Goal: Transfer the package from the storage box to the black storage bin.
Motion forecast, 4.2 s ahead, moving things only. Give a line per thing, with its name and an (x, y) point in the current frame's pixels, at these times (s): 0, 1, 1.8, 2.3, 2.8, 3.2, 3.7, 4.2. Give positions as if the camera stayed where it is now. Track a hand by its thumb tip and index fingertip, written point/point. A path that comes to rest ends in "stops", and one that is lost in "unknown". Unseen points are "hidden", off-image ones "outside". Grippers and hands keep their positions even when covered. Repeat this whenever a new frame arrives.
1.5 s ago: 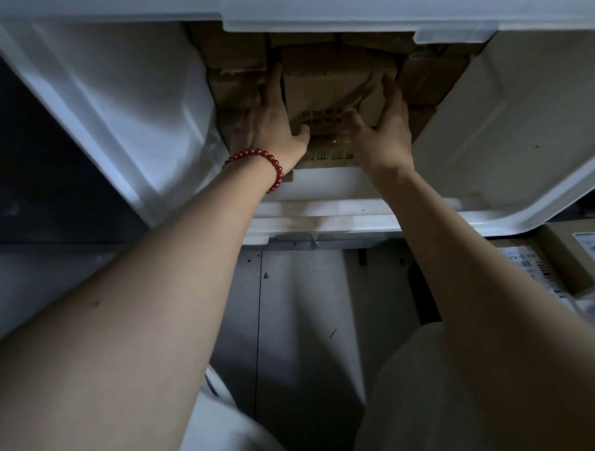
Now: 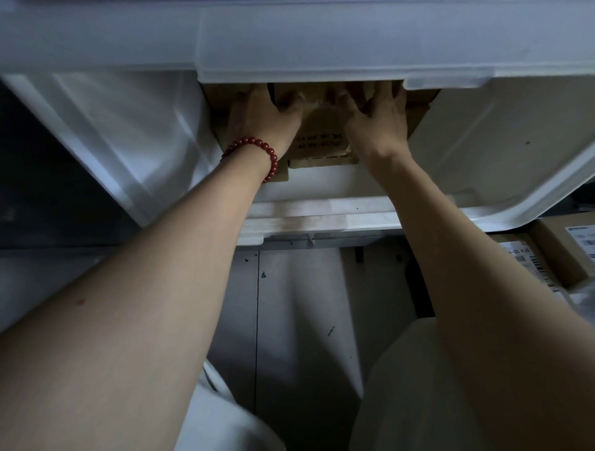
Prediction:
cardboard box with blue logo and handling symbols: (321, 116) (313, 128) (339, 140) (344, 161) (343, 224) (334, 245) (302, 311) (302, 336)
left hand: (301, 87)/(277, 85) (296, 89)/(257, 49) (335, 81)/(298, 81) (337, 108)/(305, 92) (330, 198)/(273, 150) (330, 287)/(219, 223) (217, 374)/(217, 302) (231, 427)/(241, 320)
right hand: (340, 87)/(371, 67) (333, 100)/(373, 66) (369, 104)/(388, 78) (384, 136)/(410, 98) (392, 237)/(428, 197) (411, 327)/(405, 248) (388, 364)/(363, 257) (396, 331)/(362, 321)

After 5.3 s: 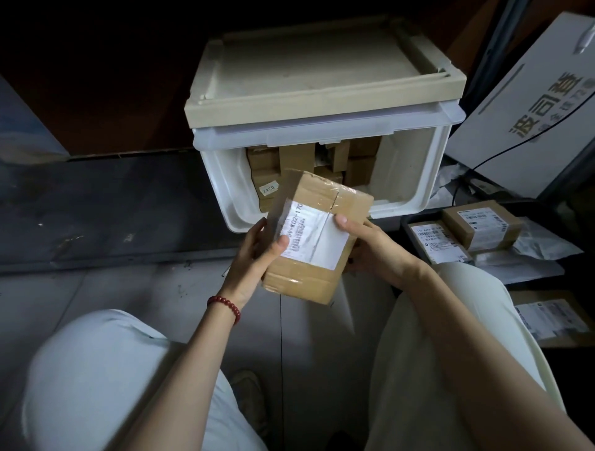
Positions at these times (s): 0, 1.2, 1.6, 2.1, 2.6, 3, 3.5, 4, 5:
cardboard box with blue logo and handling symbols: (314, 237) outside outside (570, 392) (502, 371) (498, 339) (487, 332) stops
left hand: (288, 239)/(277, 215) outside/(545, 119) outside (576, 333)/(564, 298) (503, 344)/(495, 308) (490, 332)/(476, 305) (495, 310)/(479, 289) (425, 211)/(412, 192) (292, 172)/(275, 148)
right hand: (332, 223)/(325, 217) outside outside (551, 388)/(592, 349) (507, 389)/(563, 403) (524, 368)/(544, 376) (519, 375)/(552, 374) (461, 240)/(477, 227) (316, 165)/(331, 154)

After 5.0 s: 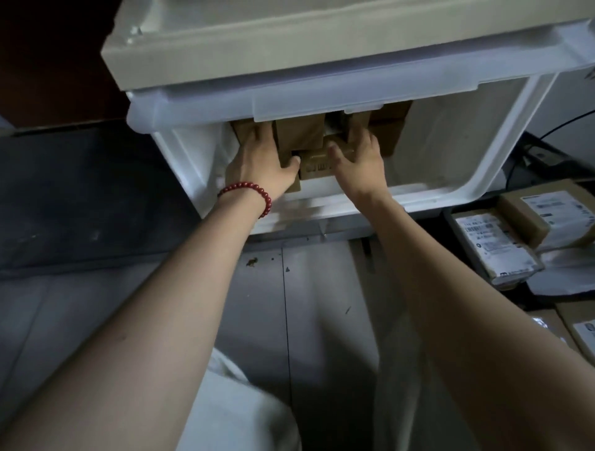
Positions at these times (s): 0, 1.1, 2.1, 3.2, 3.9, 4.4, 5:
small cardboard box with barcode label: (300, 133) (306, 135) (290, 238) (319, 250) outside outside outside
left hand: (296, 152)/(269, 116) (316, 152)/(273, 125) (314, 247)/(250, 220) (289, 254)/(242, 222) outside outside outside
right hand: (331, 141)/(351, 121) (324, 149)/(333, 120) (333, 272)/(321, 223) (338, 235)/(335, 220) outside outside outside

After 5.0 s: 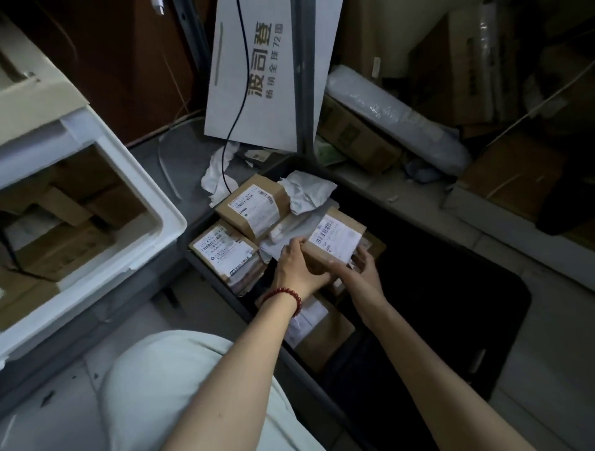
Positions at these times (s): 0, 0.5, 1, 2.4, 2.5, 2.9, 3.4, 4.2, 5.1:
small cardboard box with barcode label: (332, 242) (339, 225) (338, 219) stops
taped cardboard box with blue-marked label: (14, 288) (14, 288) (14, 288) (14, 288) (14, 288) (14, 288) outside (1, 285) outside
left hand: (331, 272)/(305, 238) (332, 256)/(316, 219) (269, 239)/(254, 220) outside outside outside outside outside outside
right hand: (327, 265)/(354, 246) (344, 241)/(356, 227) (304, 239)/(320, 219) outside (8, 297)/(14, 264) (7, 285)/outside (15, 285)/(9, 260) (21, 276)/(14, 267) outside

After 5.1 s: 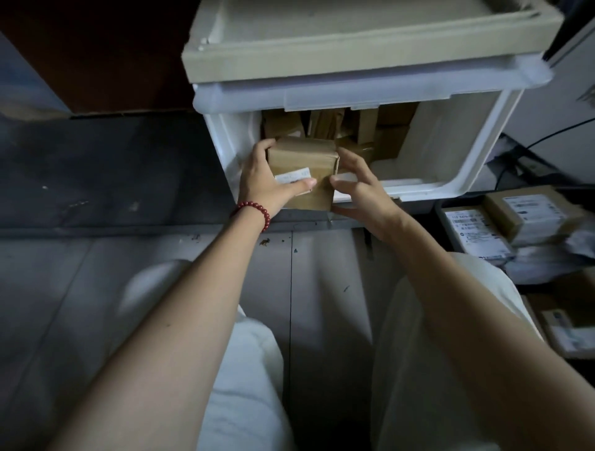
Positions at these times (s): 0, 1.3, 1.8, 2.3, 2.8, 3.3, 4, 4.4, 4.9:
taped cardboard box with blue-marked label: (302, 174) (303, 208) (299, 210) (294, 205) (302, 180) (296, 179) (327, 183) (491, 174) outside
left hand: (314, 179)/(276, 139) (300, 219)/(246, 202) (227, 185)/(245, 187) (239, 214)/(246, 220) (248, 199)/(249, 199) (256, 199)/(245, 187) (294, 206)/(272, 177) (491, 194)/(417, 140) outside
right hand: (332, 177)/(334, 148) (353, 191)/(358, 185) (370, 175)/(347, 179) (383, 169)/(345, 167) (370, 178)/(353, 174) (367, 173)/(352, 197) (407, 156)/(380, 155) outside/(570, 156) outside

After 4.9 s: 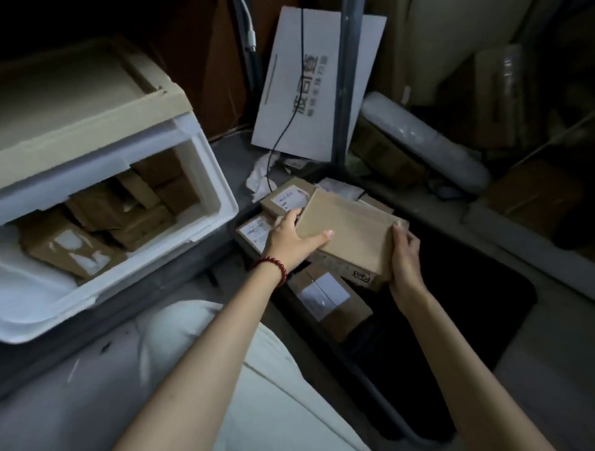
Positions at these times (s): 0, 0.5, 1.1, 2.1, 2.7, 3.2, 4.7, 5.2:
taped cardboard box with blue-marked label: (350, 236) (319, 276) (309, 274) (328, 250) stops
small cardboard box with torn label: (70, 246) (70, 246) (70, 246) (70, 246) (70, 246) (62, 237) (70, 238) (72, 267)
left hand: (331, 230)/(306, 211) (319, 262)/(297, 235) (305, 260)/(278, 233) (70, 317)/(28, 295) (64, 271)/(31, 246) (77, 236)/(36, 217) (38, 236)/outside (23, 280)/outside
right hand: (396, 221)/(394, 230) (355, 276)/(355, 290) (336, 272)/(342, 273) (68, 285)/(109, 246) (85, 248)/(101, 219) (88, 219)/(91, 189) (83, 229)/(111, 216) (90, 281)/(108, 241)

